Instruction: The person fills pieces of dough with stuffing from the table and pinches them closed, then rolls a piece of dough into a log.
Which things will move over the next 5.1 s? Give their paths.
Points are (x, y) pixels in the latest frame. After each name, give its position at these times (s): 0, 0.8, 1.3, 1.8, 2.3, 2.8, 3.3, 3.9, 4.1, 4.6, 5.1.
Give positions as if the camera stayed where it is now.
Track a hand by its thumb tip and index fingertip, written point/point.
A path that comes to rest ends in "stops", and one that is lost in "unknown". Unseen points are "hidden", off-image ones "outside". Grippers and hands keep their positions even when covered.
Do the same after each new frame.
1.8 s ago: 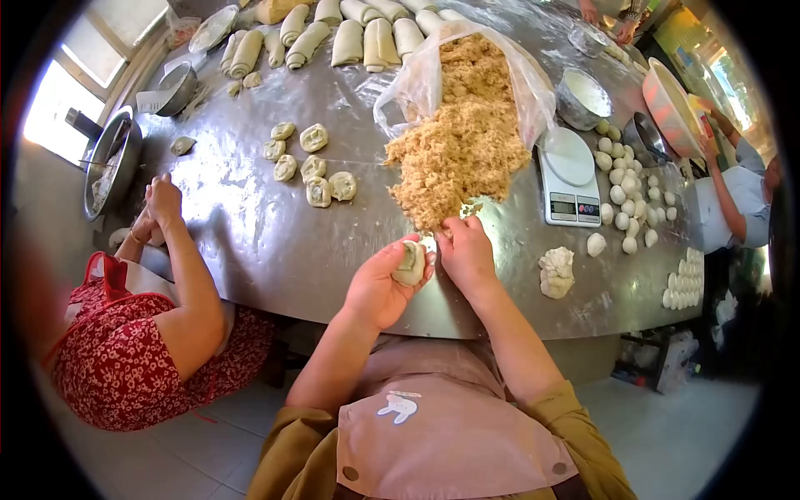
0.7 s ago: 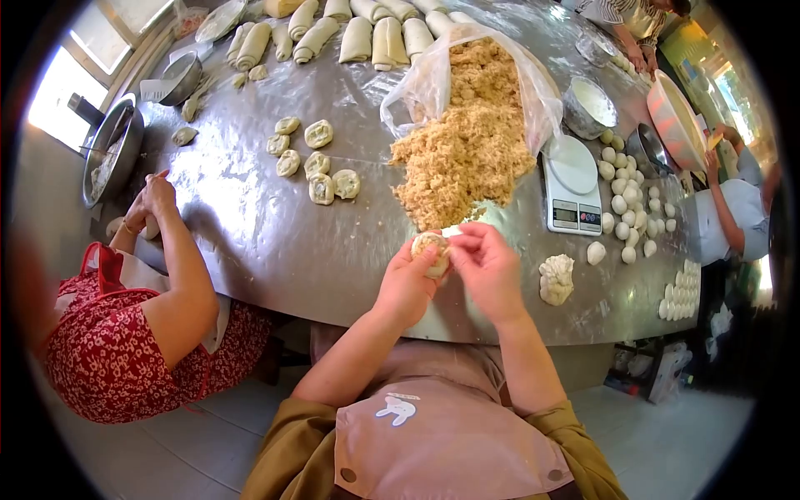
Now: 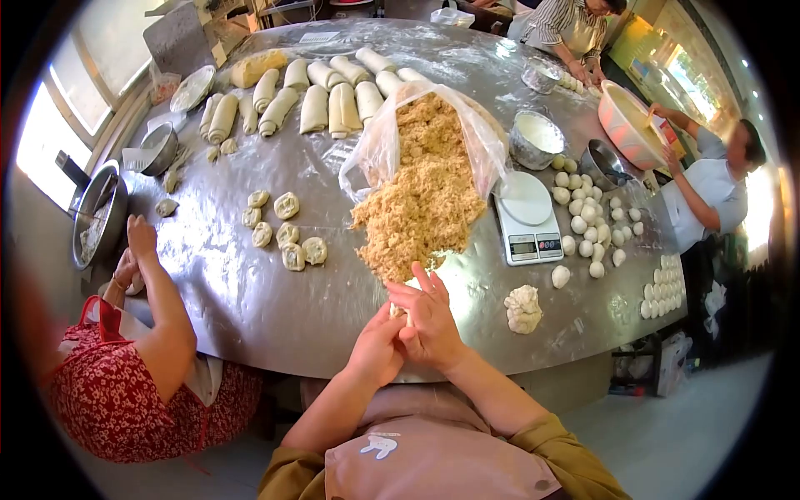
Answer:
pale dough piece: (400, 312) (419, 308) (419, 318) (417, 319) (415, 320) (413, 321) (437, 369) (389, 333) (394, 311) (409, 314) hidden
left hand: (401, 311)/(409, 291) (417, 312)/(419, 285) (380, 329)/(384, 275) (457, 380)/(436, 307) (442, 363)/(443, 314) (419, 325)/(419, 318) (457, 373)/(444, 378) (353, 284)/(378, 320) (337, 285)/(393, 294) (376, 295)/(410, 285) (271, 275)/(252, 269)
right hand: (402, 330)/(396, 297) (445, 281)/(428, 261) (417, 297)/(410, 296) (408, 282)/(427, 254) (400, 313)/(415, 272) (413, 323)/(416, 304) (518, 291)/(518, 285) (450, 316)/(462, 290) (393, 321)/(403, 294) (415, 309)/(407, 301) (593, 222)/(575, 218)

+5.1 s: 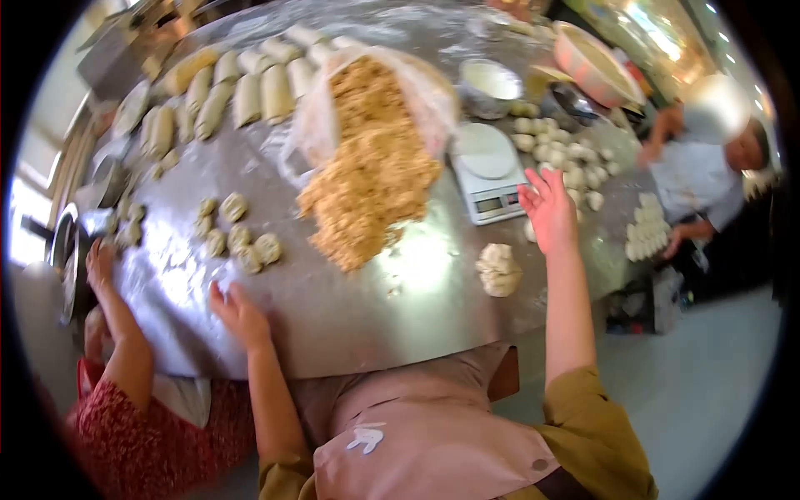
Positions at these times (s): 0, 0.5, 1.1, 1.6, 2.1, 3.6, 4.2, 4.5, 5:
pale dough piece: (215, 242) (210, 243) (260, 320) (327, 323) (355, 302) (358, 305) (376, 287) hidden hidden
left hand: (232, 285)/(214, 282) (215, 243)/(208, 245) (264, 307)/(263, 291) (330, 309)/(339, 298) (346, 287)/(356, 274) (370, 301)/(376, 280) (372, 289)/(376, 263) (370, 299)/(377, 273) (372, 316)/(367, 261)
right hand: (564, 171)/(543, 168) (381, 285)/(391, 259) (397, 257)/(404, 235) (395, 275)/(403, 243) (369, 284)/(368, 270) (356, 312)/(360, 293) (396, 259)/(381, 243) (385, 276)/(369, 257) (364, 299)/(374, 255)

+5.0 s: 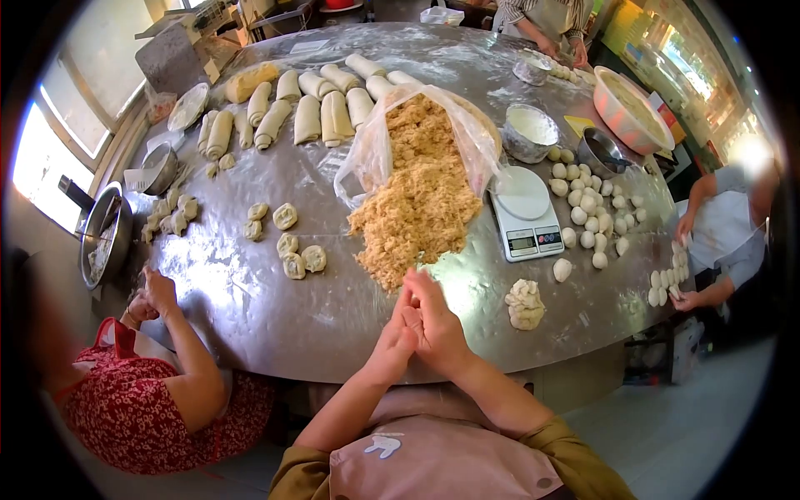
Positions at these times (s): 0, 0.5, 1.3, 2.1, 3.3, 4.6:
pale dough piece: hidden hidden hidden (405, 340) (441, 310) hidden
left hand: (409, 325)/(407, 280) (465, 377)/(457, 320) (422, 327)/(422, 323) (388, 290)/(397, 328) (415, 287)/(435, 280) (260, 238)/(242, 238)
right hand: (403, 311)/(416, 274) (412, 292)/(424, 265) (409, 324)/(411, 317) (511, 295)/(517, 285) (453, 297)/(439, 308) (395, 283)/(402, 262)

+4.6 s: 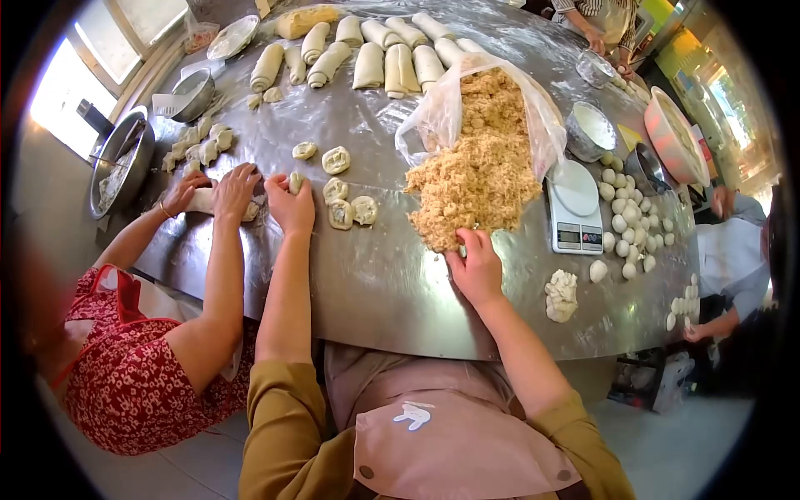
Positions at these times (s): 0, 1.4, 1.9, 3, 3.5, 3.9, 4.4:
pale dough piece: (295, 182) (460, 275) (461, 278) (459, 282) (462, 281) (468, 287) hidden
left hand: (305, 179)/(283, 177) (448, 254)/(470, 255) (460, 267)/(470, 261) (457, 273)/(468, 263) (459, 270)/(469, 260) (476, 282)/(480, 268) (470, 284)/(483, 271)
right hand: (448, 251)/(460, 230) (473, 271)/(472, 261) (479, 280)/(485, 247) (470, 287)/(469, 271) (476, 294)/(494, 251) (459, 312)/(471, 272) (473, 284)/(470, 278)

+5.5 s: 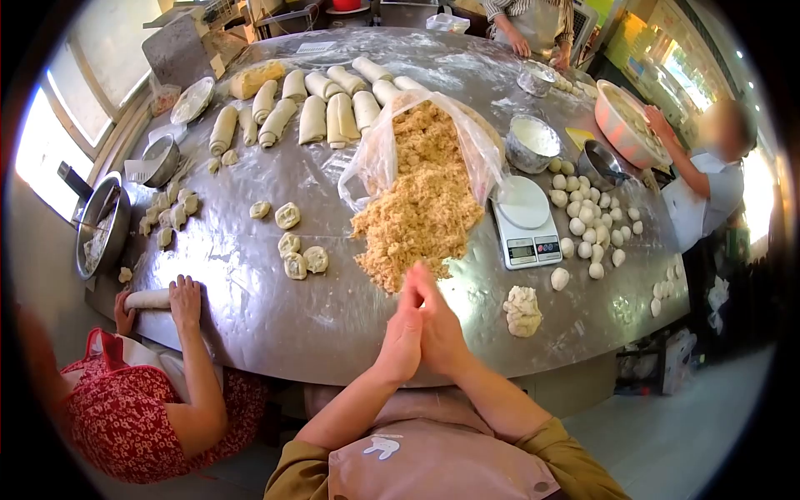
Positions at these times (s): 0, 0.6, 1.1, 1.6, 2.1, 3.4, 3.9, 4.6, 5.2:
pale dough piece: hidden (400, 317) (405, 330) (407, 332) (410, 323) (504, 288) hidden hidden hidden
pale dough piece: (260, 210) (260, 210) (260, 210) (260, 210) (260, 210) (260, 210) (260, 210) (258, 210) (275, 303)
left hand: (408, 304)/(417, 274) (377, 285)/(404, 304) (383, 299)/(416, 315) (385, 300)/(417, 305) (381, 300)/(422, 298) (381, 296)/(399, 277) (290, 281)/(268, 277) (266, 205)/(250, 212) (270, 294)/(270, 283)
right hand: (410, 306)/(420, 273) (418, 314)/(424, 276) (422, 319)/(395, 311) (421, 319)/(398, 314) (431, 314)/(408, 329) (517, 277)/(496, 296) (496, 258)/(492, 250) (392, 296)/(410, 261) (413, 295)/(424, 269)

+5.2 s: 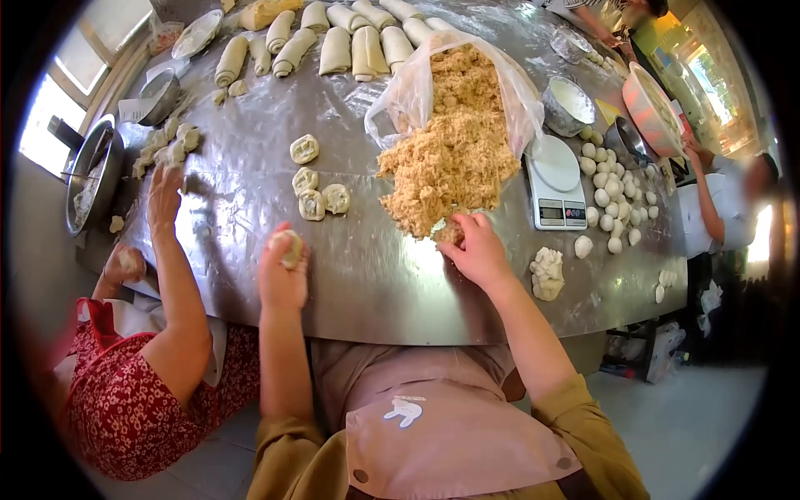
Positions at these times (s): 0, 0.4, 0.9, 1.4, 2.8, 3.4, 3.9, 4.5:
pale dough piece: (290, 249) (426, 264) (454, 250) (440, 249) hidden hidden hidden (464, 275)
left hand: (282, 237)/(282, 225) (423, 247)/(434, 243) (447, 238)/(458, 230) (440, 242)/(449, 230) (467, 260)/(477, 244) (446, 250)/(449, 206) (459, 239)/(476, 245) (447, 244)/(473, 254)
right hand: (442, 246)/(455, 219) (459, 244)/(455, 237) (458, 258)/(459, 243) (460, 260)/(466, 233) (498, 249)/(484, 215) (466, 262)/(462, 236) (531, 264)/(501, 198) (490, 260)/(436, 266)

